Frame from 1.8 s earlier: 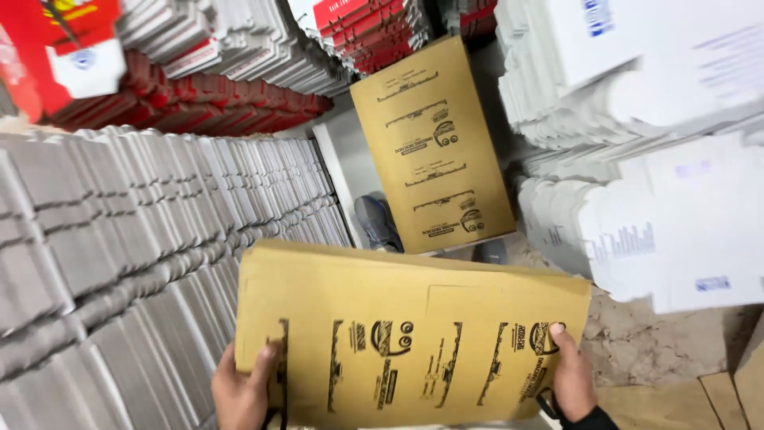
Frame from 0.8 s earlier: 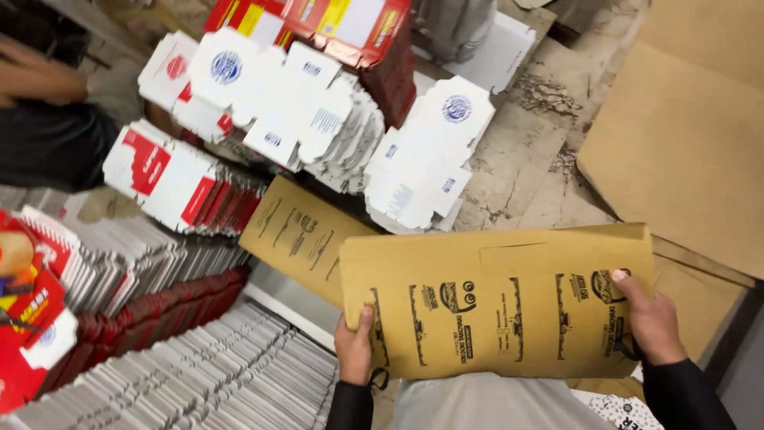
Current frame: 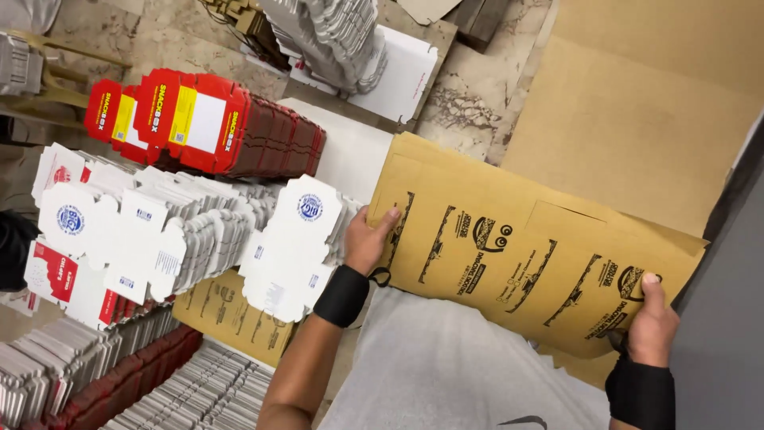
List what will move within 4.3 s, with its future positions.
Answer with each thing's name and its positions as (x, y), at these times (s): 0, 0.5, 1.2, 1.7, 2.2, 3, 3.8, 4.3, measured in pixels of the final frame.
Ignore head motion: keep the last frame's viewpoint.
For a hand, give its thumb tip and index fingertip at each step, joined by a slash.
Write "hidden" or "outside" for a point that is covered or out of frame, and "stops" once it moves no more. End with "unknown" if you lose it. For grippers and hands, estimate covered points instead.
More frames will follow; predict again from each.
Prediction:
stack of printed brown cardboard sheets: (528, 247) outside outside outside outside outside outside outside
left hand: (397, 207)/(364, 203) outside outside outside outside outside outside outside
right hand: (647, 276)/(642, 275) outside outside outside outside outside outside outside

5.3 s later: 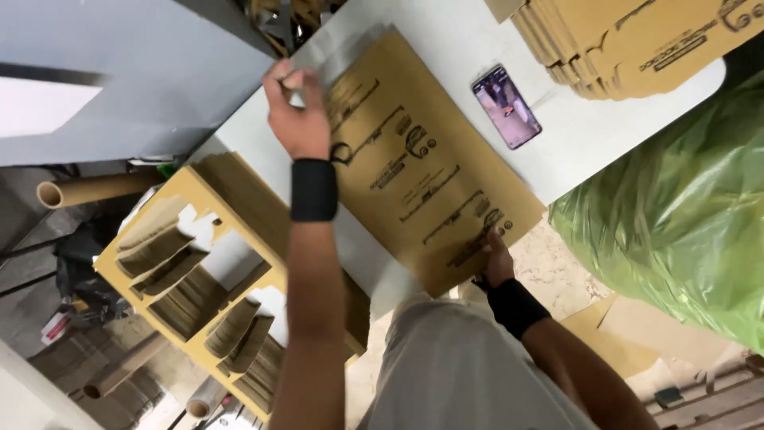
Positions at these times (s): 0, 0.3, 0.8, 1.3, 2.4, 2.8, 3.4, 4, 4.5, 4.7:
stack of printed brown cardboard sheets: (420, 167) (397, 156) (397, 163) (397, 163) (397, 164) (395, 168) (397, 166) (401, 169) (402, 161) (402, 159)
left hand: (312, 72)/(289, 63) (356, 189)/(350, 186) (406, 294)/(398, 310) (439, 298)/(434, 303) (431, 277)/(398, 267) (426, 282)/(400, 269) (423, 285)/(408, 278) (418, 267)/(389, 265) (417, 263)/(390, 260) (408, 255)/(393, 261)
right hand: (490, 218)/(481, 230) (470, 238)/(475, 249) (549, 177)/(551, 177) (541, 138)/(528, 124) (533, 202)/(539, 197) (516, 227)/(513, 195) (518, 214)/(516, 193) (512, 205)/(513, 186) (514, 211)/(517, 187) (516, 213)/(518, 190)

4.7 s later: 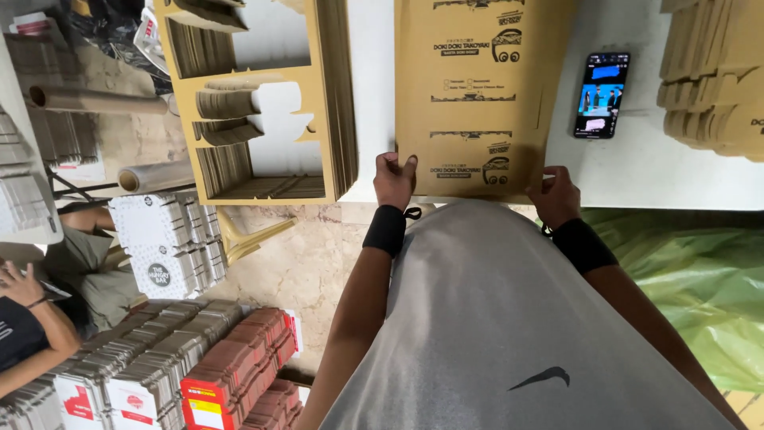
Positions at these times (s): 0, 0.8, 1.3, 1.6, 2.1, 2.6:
stack of printed brown cardboard sheets: (480, 66) (462, 74) (468, 93) stops
left hand: (415, 159)/(398, 156) (409, 170)/(399, 166) (421, 177)/(410, 177) (421, 178)/(410, 178) (421, 161)/(415, 164) (408, 154)/(403, 158)
right hand: (528, 189)/(544, 173) (510, 171)/(516, 146) (442, 179)/(452, 135) (436, 178)/(448, 132) (430, 161)/(445, 138) (432, 164)/(448, 137)

